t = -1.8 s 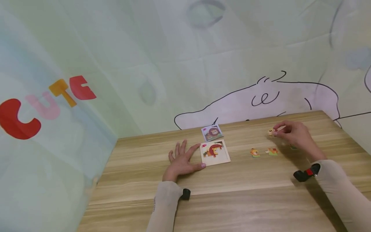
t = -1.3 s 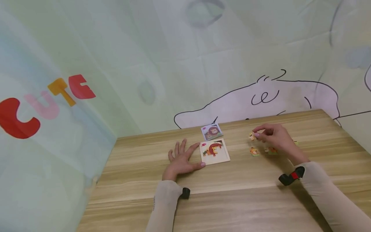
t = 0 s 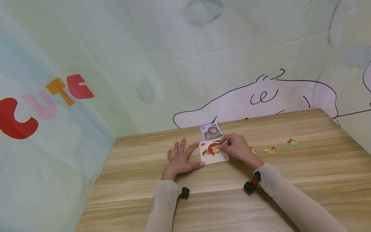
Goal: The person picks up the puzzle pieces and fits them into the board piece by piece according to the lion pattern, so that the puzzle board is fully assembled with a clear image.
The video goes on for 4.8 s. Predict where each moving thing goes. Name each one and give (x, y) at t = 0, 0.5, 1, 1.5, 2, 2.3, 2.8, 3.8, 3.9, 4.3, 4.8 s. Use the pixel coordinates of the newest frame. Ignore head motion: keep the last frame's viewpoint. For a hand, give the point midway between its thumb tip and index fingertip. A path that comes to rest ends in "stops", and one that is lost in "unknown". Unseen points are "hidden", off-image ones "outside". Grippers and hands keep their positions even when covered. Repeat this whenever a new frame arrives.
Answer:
orange lion cub puzzle piece: (254, 150) (254, 150) (254, 150) (254, 150) (254, 150) (254, 150) (253, 151) (252, 148) (251, 148) (247, 148) (240, 147)
right hand: (212, 145) (212, 144) (213, 144) (215, 141) (230, 136) (239, 137) (244, 150) (244, 144) (243, 144) (239, 142) (233, 142)

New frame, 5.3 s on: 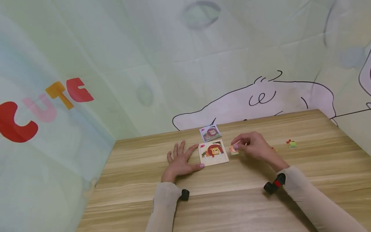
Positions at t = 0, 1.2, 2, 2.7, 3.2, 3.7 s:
orange lion cub puzzle piece: (234, 150) (224, 151) (220, 152) (215, 152) (212, 154) (209, 156)
right hand: (226, 145) (217, 146) (211, 147) (208, 149) (205, 150) (201, 153)

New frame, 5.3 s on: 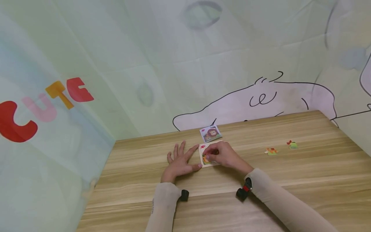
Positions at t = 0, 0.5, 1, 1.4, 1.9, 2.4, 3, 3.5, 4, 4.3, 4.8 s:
orange, yellow and green puzzle piece: (271, 151) (271, 151) (271, 151) (271, 151) (271, 151) (271, 151) (271, 151) (270, 151) (268, 150) (264, 149) (258, 143)
right hand: (198, 155) (198, 156) (199, 155) (201, 150) (220, 138) (235, 135) (249, 138) (258, 149) (259, 149) (257, 146) (251, 140)

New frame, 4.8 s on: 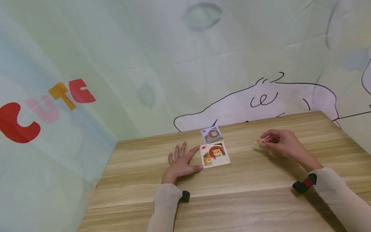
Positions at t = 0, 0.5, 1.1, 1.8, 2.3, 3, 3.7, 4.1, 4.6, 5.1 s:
orange, yellow and green puzzle piece: (259, 144) (254, 144) (243, 145) (230, 146) (222, 152) (217, 157) (216, 160) stops
right hand: (253, 141) (246, 141) (235, 141) (221, 143) (215, 148) (210, 153) (207, 157) stops

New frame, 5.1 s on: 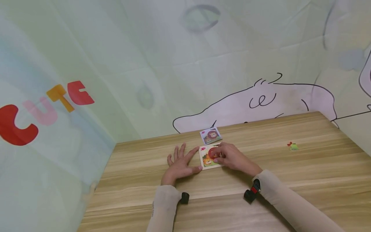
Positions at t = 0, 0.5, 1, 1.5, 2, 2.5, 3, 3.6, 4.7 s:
right hand: (206, 158) (206, 158) (212, 147) (226, 139) (239, 134) (250, 134) (261, 132) (271, 131) (281, 144)

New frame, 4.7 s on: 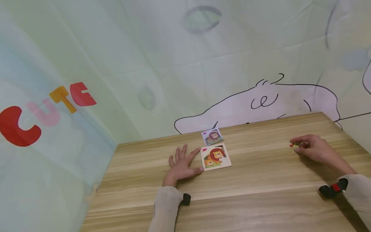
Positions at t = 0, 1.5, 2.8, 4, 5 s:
green and red puzzle piece: (295, 146) (284, 148) (263, 146) (249, 148) (232, 154)
right hand: (283, 145) (276, 143) (255, 141) (241, 144) (224, 149)

